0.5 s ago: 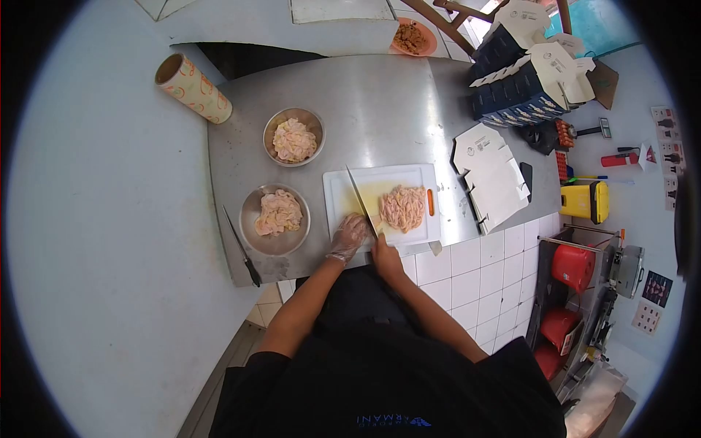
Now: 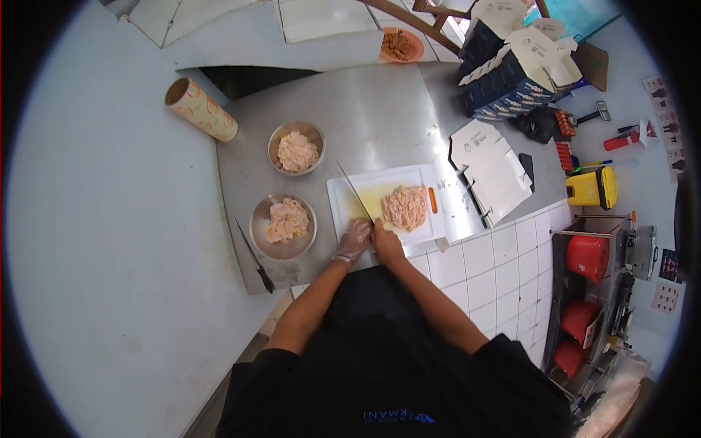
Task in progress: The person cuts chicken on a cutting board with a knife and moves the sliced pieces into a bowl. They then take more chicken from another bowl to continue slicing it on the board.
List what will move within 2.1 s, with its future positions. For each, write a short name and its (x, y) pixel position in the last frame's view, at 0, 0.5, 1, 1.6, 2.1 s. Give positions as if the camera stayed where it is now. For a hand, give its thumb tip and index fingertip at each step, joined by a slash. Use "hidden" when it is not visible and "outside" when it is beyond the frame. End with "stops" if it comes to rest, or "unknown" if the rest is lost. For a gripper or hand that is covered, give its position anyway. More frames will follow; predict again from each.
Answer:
large kitchen knife: (359, 200) (393, 211) (379, 225) (381, 223) (396, 215)
left hand: (368, 236)/(369, 229) (364, 230)/(360, 222) (362, 223)/(357, 217) (357, 230)/(354, 220) (358, 227)/(355, 225)
right hand: (372, 234)/(377, 227) (404, 245)/(409, 244) (396, 259)/(401, 253) (398, 253)/(403, 251) (409, 251)/(414, 250)

